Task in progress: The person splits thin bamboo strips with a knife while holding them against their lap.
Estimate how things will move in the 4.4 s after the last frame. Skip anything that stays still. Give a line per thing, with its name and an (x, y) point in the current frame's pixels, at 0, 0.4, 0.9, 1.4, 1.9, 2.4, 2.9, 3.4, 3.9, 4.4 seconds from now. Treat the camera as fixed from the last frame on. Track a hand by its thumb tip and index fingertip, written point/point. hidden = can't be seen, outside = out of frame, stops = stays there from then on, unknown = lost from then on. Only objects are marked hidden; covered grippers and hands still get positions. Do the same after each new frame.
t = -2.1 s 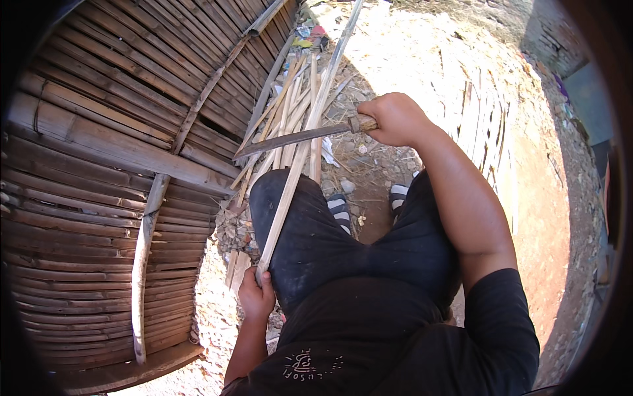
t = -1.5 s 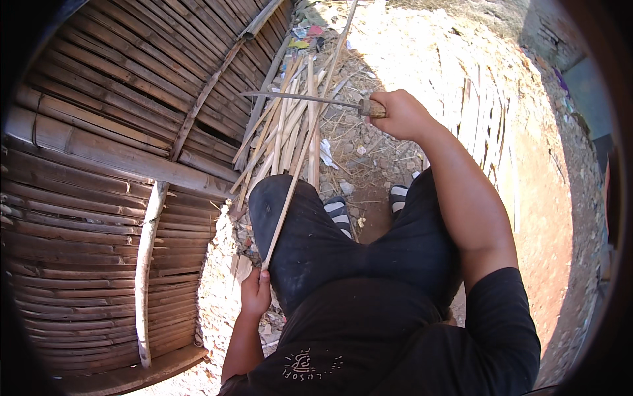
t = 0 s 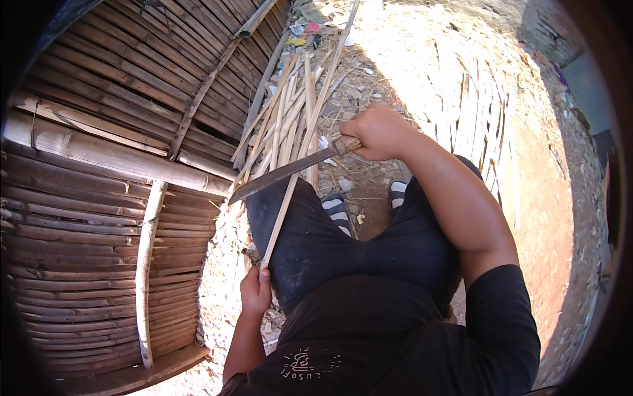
long knife with wooden handle: (299, 165) (333, 58) (297, 146) (296, 160) (339, 53) (325, 77) (300, 166) (299, 120) (320, 82) (400, 16)
thin bamboo strip: (310, 134) (311, 131) (306, 132) (308, 129) (311, 126) (313, 131) (307, 130) (302, 129) (232, 96) hidden
left hand: (265, 268)/(265, 277) (265, 267)/(266, 278) (266, 269)/(266, 278) (266, 269)/(265, 276) (265, 267)/(264, 277) (265, 267)/(262, 278) (263, 269)/(264, 276) (263, 267)/(266, 278) (206, 180)/(188, 181) (235, 219)/(236, 224)
right hand: (359, 148)/(357, 137) (374, 101)/(382, 92) (357, 136)/(359, 125) (356, 143)/(353, 134) (379, 94)/(388, 91) (375, 104)/(383, 95) (357, 145)/(356, 130) (362, 122)/(366, 111) (367, 109)/(378, 100) (404, 56)/(412, 52)

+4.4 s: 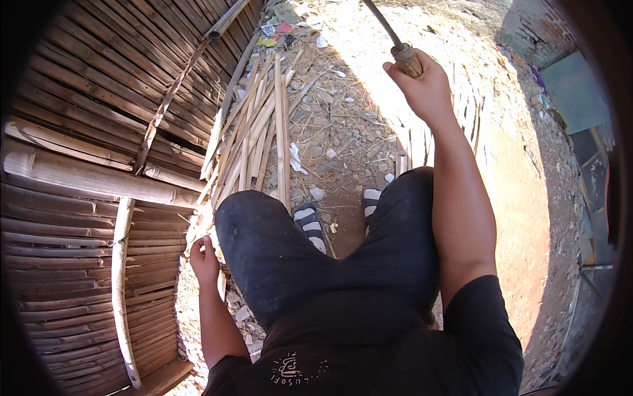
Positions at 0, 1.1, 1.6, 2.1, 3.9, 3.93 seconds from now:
long knife with wooden handle: (384, 22) hidden (430, 192) (466, 185) (234, 193) (236, 196)
left hand: (206, 236)/(207, 240) (205, 253)/(211, 252) (195, 261)/(201, 261) (193, 253)/(199, 251) (254, 226)/(249, 231) (255, 226)/(250, 230)
right hand: (385, 65)/(393, 60) (426, 216)/(432, 216) (429, 215)/(434, 217) (449, 211)/(451, 208) (310, 170)/(303, 157) (308, 169)/(302, 156)

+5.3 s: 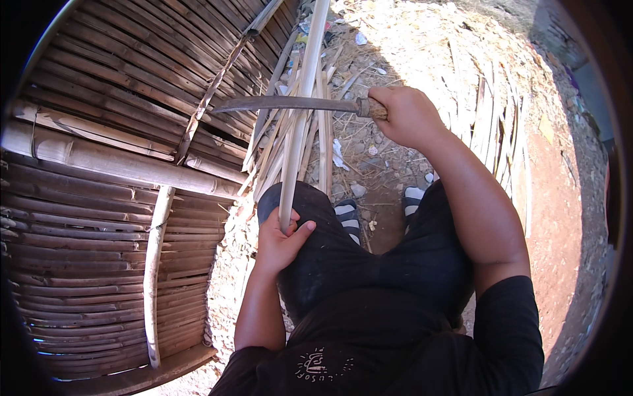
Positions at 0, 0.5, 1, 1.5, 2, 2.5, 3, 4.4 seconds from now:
long knife with wooden handle: (302, 103) (297, 120) (302, 147) (297, 163) (299, 138) (308, 102) (299, 123) (312, 145)
thin bamboo strip: (303, 104) (304, 103) (307, 106) (303, 107) (304, 106) (312, 106) (311, 106) (315, 128)
left hand: (311, 225)/(295, 218) (310, 227)/(295, 220) (313, 229)/(295, 222) (314, 231)/(297, 223) (314, 228)/(298, 220) (314, 229)/(299, 220) (314, 229)/(299, 220) (286, 265)/(279, 271)
right hand: (379, 122)/(376, 107) (376, 127)/(370, 111) (379, 129)/(372, 115) (372, 142)/(363, 128) (374, 133)/(369, 118) (385, 117)/(380, 101) (378, 127)/(370, 111) (382, 136)/(376, 122)

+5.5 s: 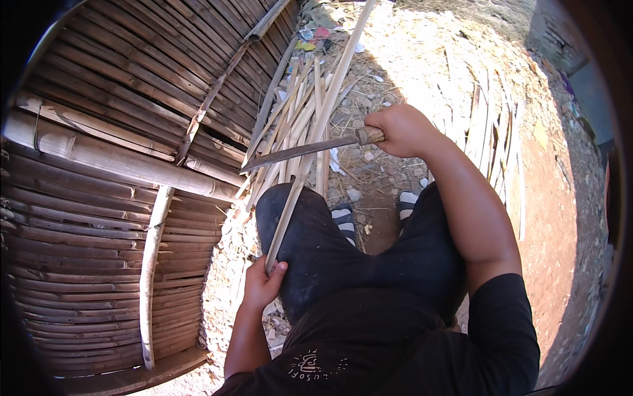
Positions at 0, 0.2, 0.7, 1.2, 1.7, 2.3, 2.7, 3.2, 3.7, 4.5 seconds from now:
long knife with wooden handle: (315, 148) (317, 127) (310, 163) (333, 97) (358, 71) (351, 77) (314, 151) (355, 76) (354, 78) (341, 101)
thin bamboo strip: (319, 127) (317, 127) (322, 127) (329, 127) (336, 125) (332, 127) (335, 128) (338, 126) (340, 125) (343, 124)
right hand: (382, 140)/(377, 126) (380, 132)/(380, 119) (377, 149)/(370, 136) (390, 119)/(393, 109) (397, 108)/(402, 98) (393, 113)/(396, 103) (375, 146)/(374, 132) (396, 113)/(402, 103) (396, 114)/(400, 102) (384, 126)/(390, 110)

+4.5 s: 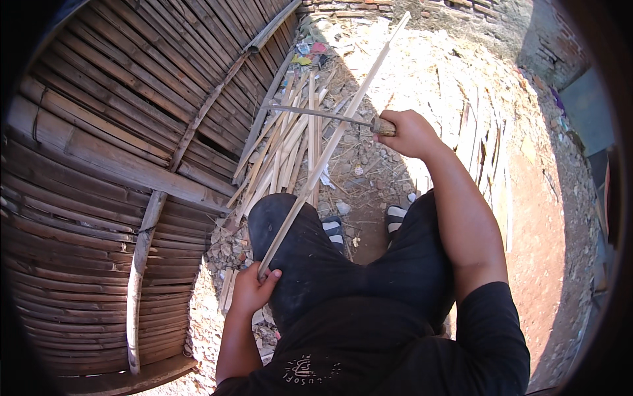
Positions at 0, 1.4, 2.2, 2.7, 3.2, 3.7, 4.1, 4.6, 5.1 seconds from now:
long knife with wooden handle: (334, 116) (319, 153) (319, 84) (317, 85) (310, 96) (303, 102) (303, 112) (296, 112) (295, 115)
thin bamboo strip: (335, 139) (335, 137) (343, 137) (339, 149) (346, 160) (341, 161) (338, 163) (338, 167) (335, 168)
left hand: (279, 272)/(267, 277) (279, 272)/(267, 276) (280, 277)/(263, 268) (271, 282)/(242, 256) outside/(40, 276) (210, 376)/(89, 218) (188, 344)/(88, 195) (185, 309)/(107, 176) (184, 296)/(109, 175)
right hand: (375, 141)/(381, 127) (372, 156)/(373, 140) (348, 149)/(344, 139) (339, 147)/(337, 140) (341, 157)/(341, 151) (340, 159)/(339, 149) (337, 164)/(340, 156) (335, 164)/(335, 153) (334, 166)/(338, 158)

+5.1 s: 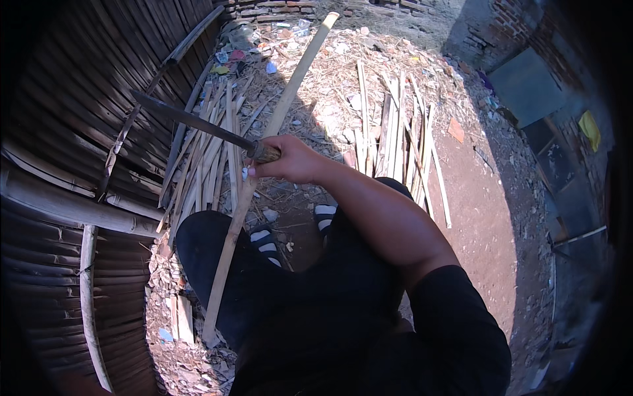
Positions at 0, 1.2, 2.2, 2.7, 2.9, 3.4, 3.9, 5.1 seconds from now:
long knife with wooden handle: (208, 127) (207, 135) (199, 101) (205, 139) (211, 191) (211, 174) (217, 148) (236, 125)
thin bamboo strip: (253, 176) (259, 168) (257, 132) (222, 108) (218, 109) (227, 109) (221, 116) (244, 123)
left hand: (118, 335)/(31, 217) (136, 324)/(38, 223) (233, 277)/(207, 262) (201, 258)/(203, 262) (198, 255)/(201, 263) (199, 257)/(200, 267) (214, 262)/(205, 273) (221, 262)/(208, 272)
right hand: (251, 175)/(256, 165) (252, 178)/(255, 168) (234, 162)/(239, 151) (265, 156)/(265, 137) (269, 177)/(264, 162) (272, 168)/(271, 152) (281, 157)/(280, 140) (291, 142)/(295, 130)

